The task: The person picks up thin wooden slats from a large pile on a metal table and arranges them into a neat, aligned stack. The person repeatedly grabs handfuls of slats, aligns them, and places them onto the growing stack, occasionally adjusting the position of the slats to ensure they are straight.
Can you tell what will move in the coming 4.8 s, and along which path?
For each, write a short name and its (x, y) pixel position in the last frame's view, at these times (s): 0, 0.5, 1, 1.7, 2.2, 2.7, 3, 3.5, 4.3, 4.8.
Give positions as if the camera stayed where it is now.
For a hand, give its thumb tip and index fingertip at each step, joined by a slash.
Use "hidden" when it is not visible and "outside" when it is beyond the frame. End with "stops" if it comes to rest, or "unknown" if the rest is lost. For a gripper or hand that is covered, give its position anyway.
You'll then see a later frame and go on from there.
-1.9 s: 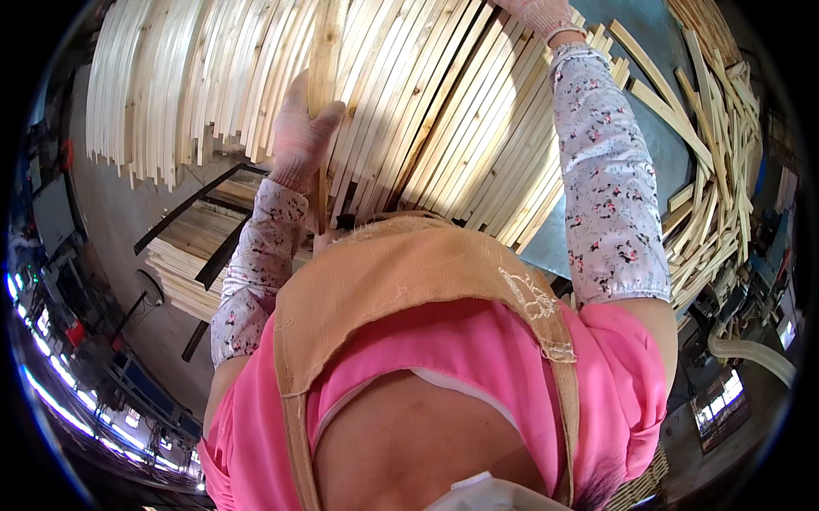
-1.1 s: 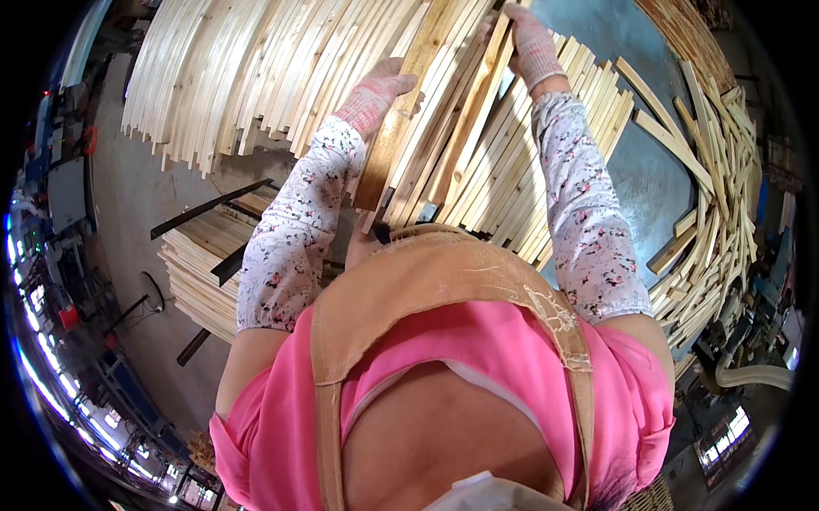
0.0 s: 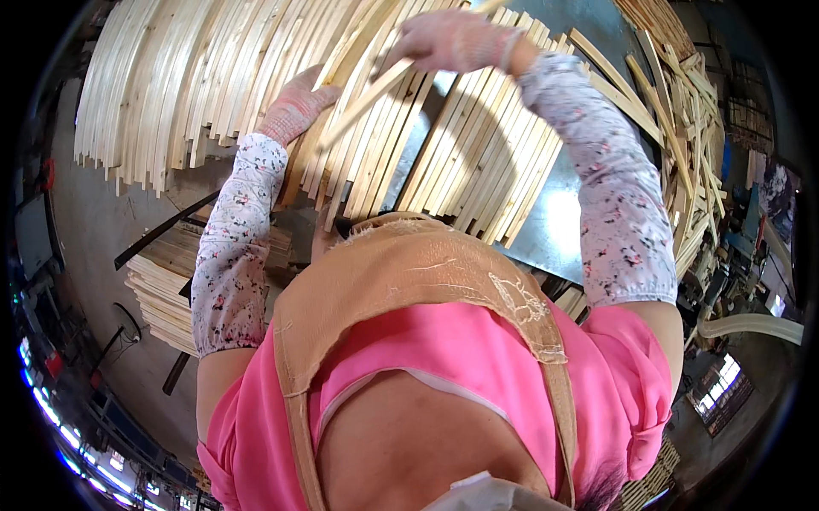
golden-brown wooden slat: (403, 70) (612, 64) stops
pale wooden slat: hidden (449, 103) (449, 103) (464, 83) (299, 88) hidden hidden hidden hidden hidden
handful of long wooden slats: hidden hidden hidden hidden hidden (428, 102) (428, 102) outside (233, 103) (151, 336)
left hand: (337, 91)/(324, 73) (351, 127)/(328, 87) (307, 117)/(275, 85) (305, 110)/(276, 81) (280, 119)/(250, 92) (276, 142)/(249, 103) (280, 148)/(253, 108) (240, 138)/(215, 103) (250, 137)/(219, 112) (186, 338)/(179, 357)
right hand: (402, 61)/(397, 55) (499, 19)/(513, 5) (498, 18)/(507, 14) (465, 27)/(486, 26) (287, 116)/(269, 106) outside outside outside (249, 116)/(237, 97) (309, 119)/(294, 95)

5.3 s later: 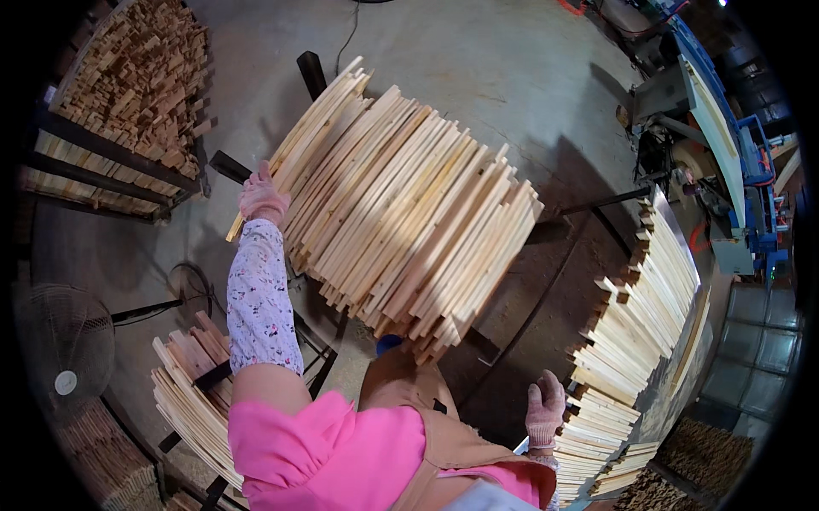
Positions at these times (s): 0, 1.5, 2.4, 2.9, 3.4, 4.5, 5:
left hand: (286, 196)/(262, 164) (522, 328)/(547, 306) (565, 381)/(576, 369) (566, 348)/(582, 350) (496, 489)/(515, 484) outside/(491, 488) outside/(504, 500)
right hand: (532, 390)/(545, 375) (487, 470)/(498, 466) (490, 496)/(495, 503) (487, 497)/(486, 504) outside outside outside

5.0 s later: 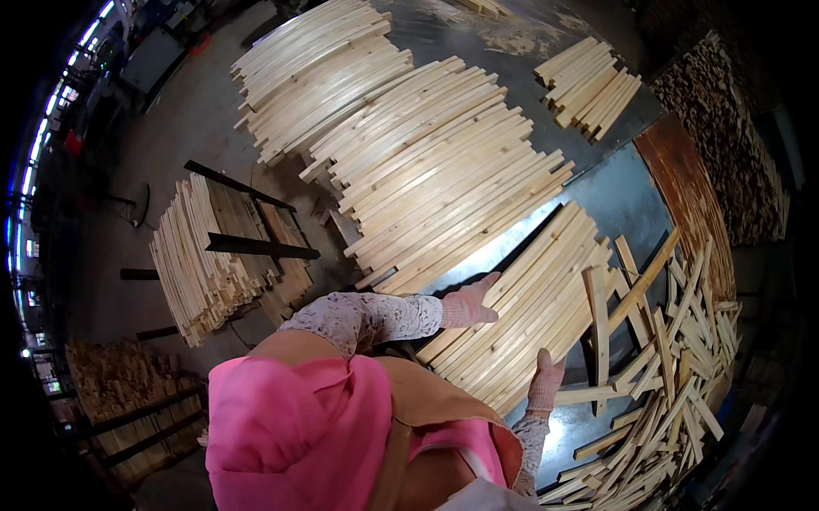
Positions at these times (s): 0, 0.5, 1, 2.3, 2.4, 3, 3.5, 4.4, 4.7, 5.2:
wide bundle of wooden slats: (525, 313) (401, 148) (354, 125) (340, 96) (340, 96) (340, 96) (340, 96) hidden hidden hidden
small bunch of wooden slats: hidden hidden hidden (387, 128) (413, 145) (503, 263) (504, 259) (494, 271) hidden hidden
wide bundle of wooden slats: (454, 211) (454, 211) (454, 211) (454, 211) (454, 211) (466, 228) (476, 227) (464, 242) (450, 250) (467, 257)
left hand: (495, 318)/(492, 272) (355, 130)/(364, 108) (314, 105)/(323, 85) (305, 168)/(314, 136) (310, 176)/(319, 144) (371, 133)/(353, 119) (364, 134)/(366, 123) (360, 146)/(352, 122) (334, 250)/(324, 211) (415, 274)/(411, 230)
right hand: (541, 349)/(560, 336) (414, 178)/(448, 175) (360, 150)/(389, 153) (375, 137)/(417, 139) (390, 140)/(429, 148) (488, 267)/(519, 261) (494, 249)/(509, 245) (486, 258)/(514, 259) (471, 248)/(506, 255) (493, 265)/(518, 253)

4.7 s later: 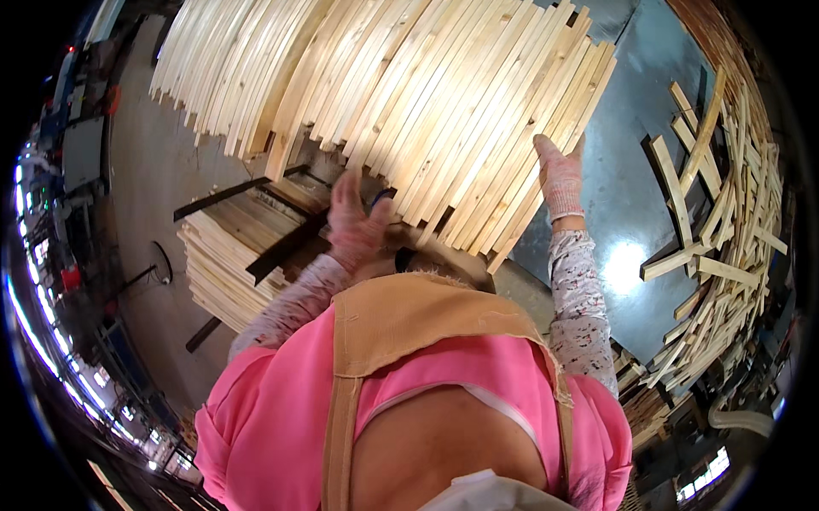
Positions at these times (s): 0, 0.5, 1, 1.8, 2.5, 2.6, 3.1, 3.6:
wide bundle of wooden slats: (505, 141) (529, 143) (459, 43) (280, 31) stops
tan wooden slat: hidden hidden hidden (300, 53) (302, 31) (311, 17) hidden hidden
flat pale wooden slat: (676, 202) (676, 202) (676, 202) (676, 202) (676, 202) (676, 202) (686, 207) (667, 143)
left hand: (389, 203)/(353, 168) (491, 189)/(464, 141) (388, 50)/(372, 6) (183, 32)/(171, 24) (249, 105)/(246, 72) (284, 112)/(283, 65) (289, 99)/(293, 57) (400, 152)/(415, 126)
right hand: (539, 138)/(571, 130) (569, 149)/(586, 127) (499, 41)/(515, 27) (295, 7)/outside (313, 40)/(350, 30) (309, 39)/(346, 30) (660, 166)/(679, 153) (660, 157)/(671, 143)

